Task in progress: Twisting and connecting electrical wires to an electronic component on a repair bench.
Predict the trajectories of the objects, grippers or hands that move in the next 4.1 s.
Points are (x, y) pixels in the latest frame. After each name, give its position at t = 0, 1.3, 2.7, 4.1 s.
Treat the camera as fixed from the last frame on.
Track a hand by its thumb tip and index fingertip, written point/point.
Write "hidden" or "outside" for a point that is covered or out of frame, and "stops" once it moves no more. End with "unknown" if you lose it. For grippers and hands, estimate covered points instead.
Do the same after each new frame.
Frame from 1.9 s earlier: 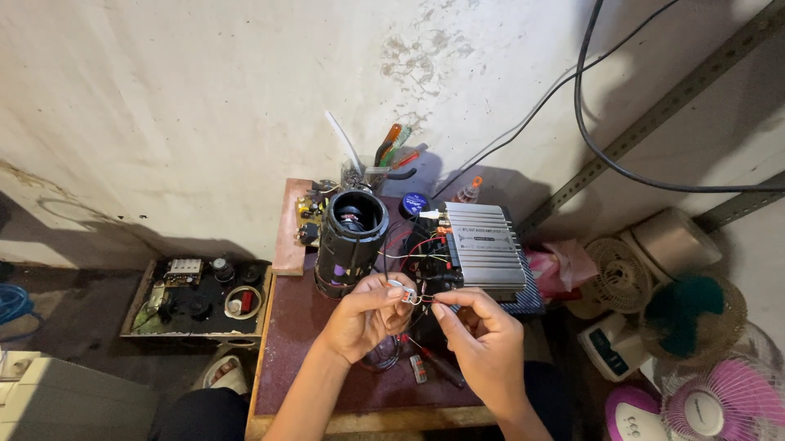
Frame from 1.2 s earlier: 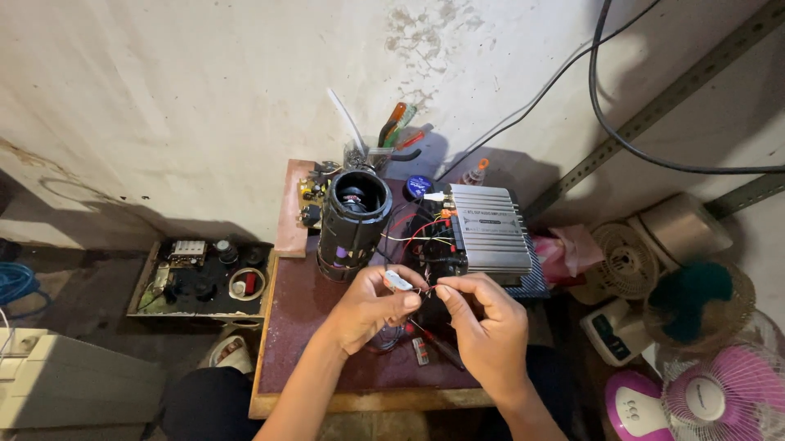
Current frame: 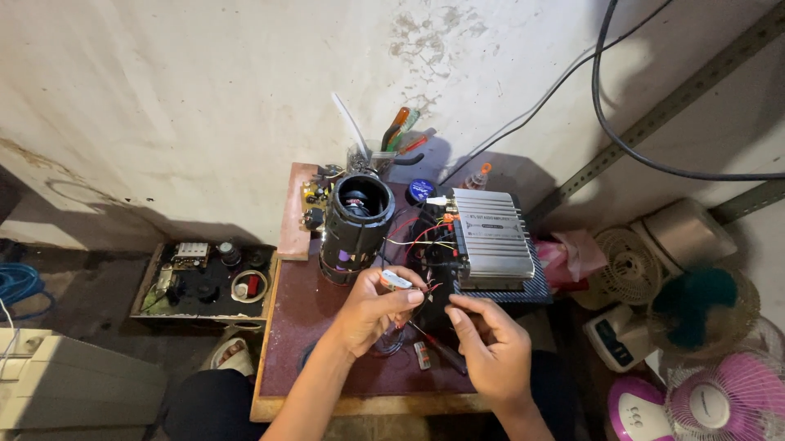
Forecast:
black cable with red RCA plug: (405, 330) (405, 330) (395, 321) (448, 198)
left hand: (421, 297)/(422, 291) (409, 286)/(425, 287) (403, 279)/(417, 285) (402, 282)/(418, 278)
right hand: (454, 313)/(451, 298) (442, 296)/(438, 301) (391, 332)/(393, 326) (465, 191)/(442, 188)

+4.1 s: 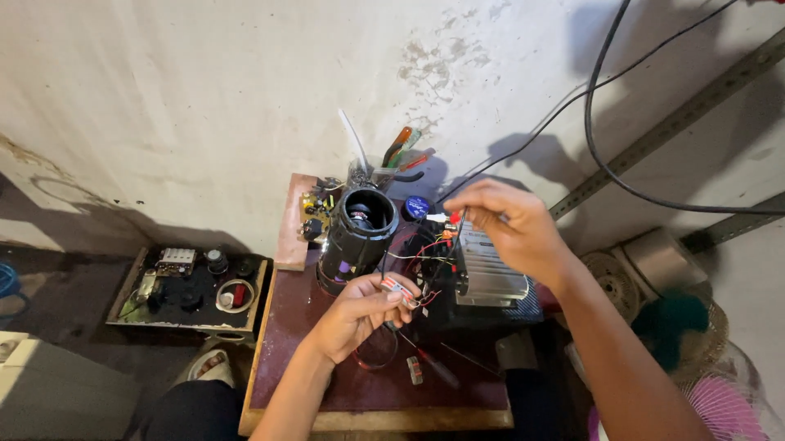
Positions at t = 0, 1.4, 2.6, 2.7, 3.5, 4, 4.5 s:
small white and orange component with wire leads: (397, 288) (391, 292) (384, 287) stops
left hand: (403, 296)/(418, 293) (423, 305)/(420, 289) (416, 294)/(416, 291) stops
right hand: (468, 211)/(446, 207) (483, 218)/(472, 213) (431, 211)/(422, 210) (431, 210)/(423, 211) (424, 224)/(423, 219) (425, 226)/(427, 223) (427, 225)/(430, 226)

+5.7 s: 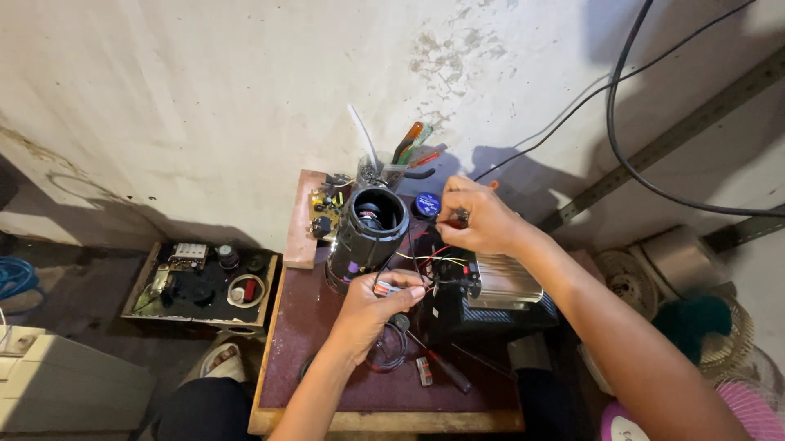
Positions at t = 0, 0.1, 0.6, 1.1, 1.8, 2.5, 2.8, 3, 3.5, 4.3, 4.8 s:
right hand: (439, 226)/(446, 228) (441, 225)/(448, 227) (346, 184)/(355, 190) (313, 188)/(373, 186) (296, 178)/(332, 240) (320, 146)/(348, 208) (323, 149)/(347, 208) (327, 150)/(342, 205) (297, 200)/(314, 171) (402, 189)/(398, 183) (555, 246)/(553, 235)

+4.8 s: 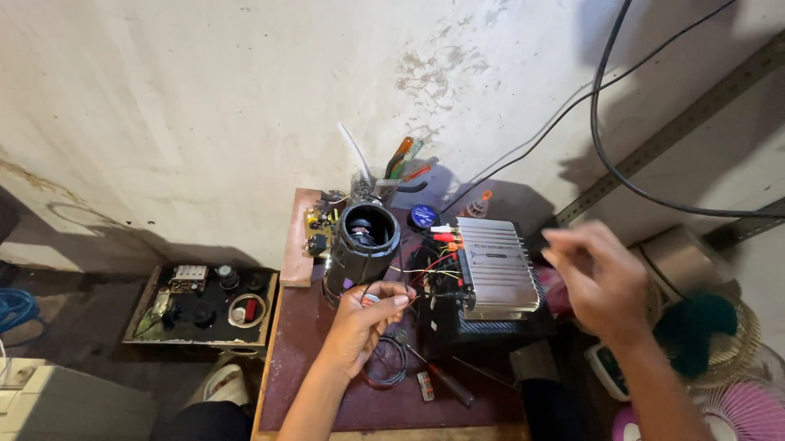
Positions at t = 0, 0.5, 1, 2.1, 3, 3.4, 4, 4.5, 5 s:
small white and orange component with wire leads: (372, 299) (370, 300) (372, 297) (372, 298) (373, 299) (372, 299) (382, 307) (382, 309) (391, 313)
black cable with red RCA plug: (444, 236) (444, 236) (444, 236) (447, 236) (453, 230) (457, 228) (479, 409) (429, 394) (423, 381)
left hand: (407, 302)/(407, 294) (406, 301)/(406, 293) (407, 300)/(409, 291) (408, 301)/(410, 292) (409, 301)/(410, 293) (409, 303)/(409, 296) (418, 308)/(418, 303) (417, 314)/(414, 306) (397, 329)/(418, 298)
right hand: (549, 251)/(546, 240) (543, 386)/(530, 369) (473, 366)/(451, 357) (435, 241)/(439, 234) (425, 232)/(430, 236) (458, 228)/(458, 227) (468, 383)/(458, 356) (441, 344)/(435, 335) (443, 345)/(439, 329)

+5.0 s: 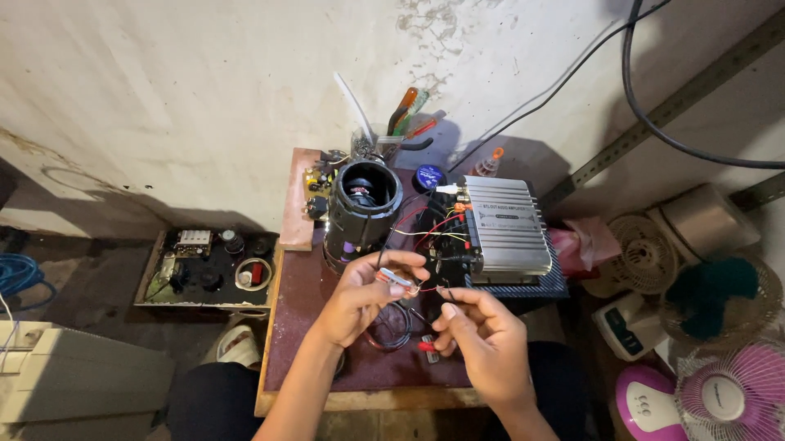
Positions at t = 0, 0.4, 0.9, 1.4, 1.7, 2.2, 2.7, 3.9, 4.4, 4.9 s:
small white and orange component with wire leads: (394, 278) (392, 282) (392, 283) (391, 280) (392, 283) (393, 283) (396, 285) (395, 318) (408, 285) (406, 286)
black cable with red RCA plug: (427, 347) (427, 345) (426, 341) (413, 340) (408, 343) (407, 341) (411, 336) (423, 338) stops
left hand: (399, 295)/(422, 262) (424, 299)/(431, 259) (428, 296)/(432, 256) (425, 294)/(430, 255) (426, 297)/(430, 257) (425, 299)/(433, 259) (426, 305)/(433, 264) (435, 304)/(433, 290) (413, 305)/(412, 308) (431, 306)/(423, 296)

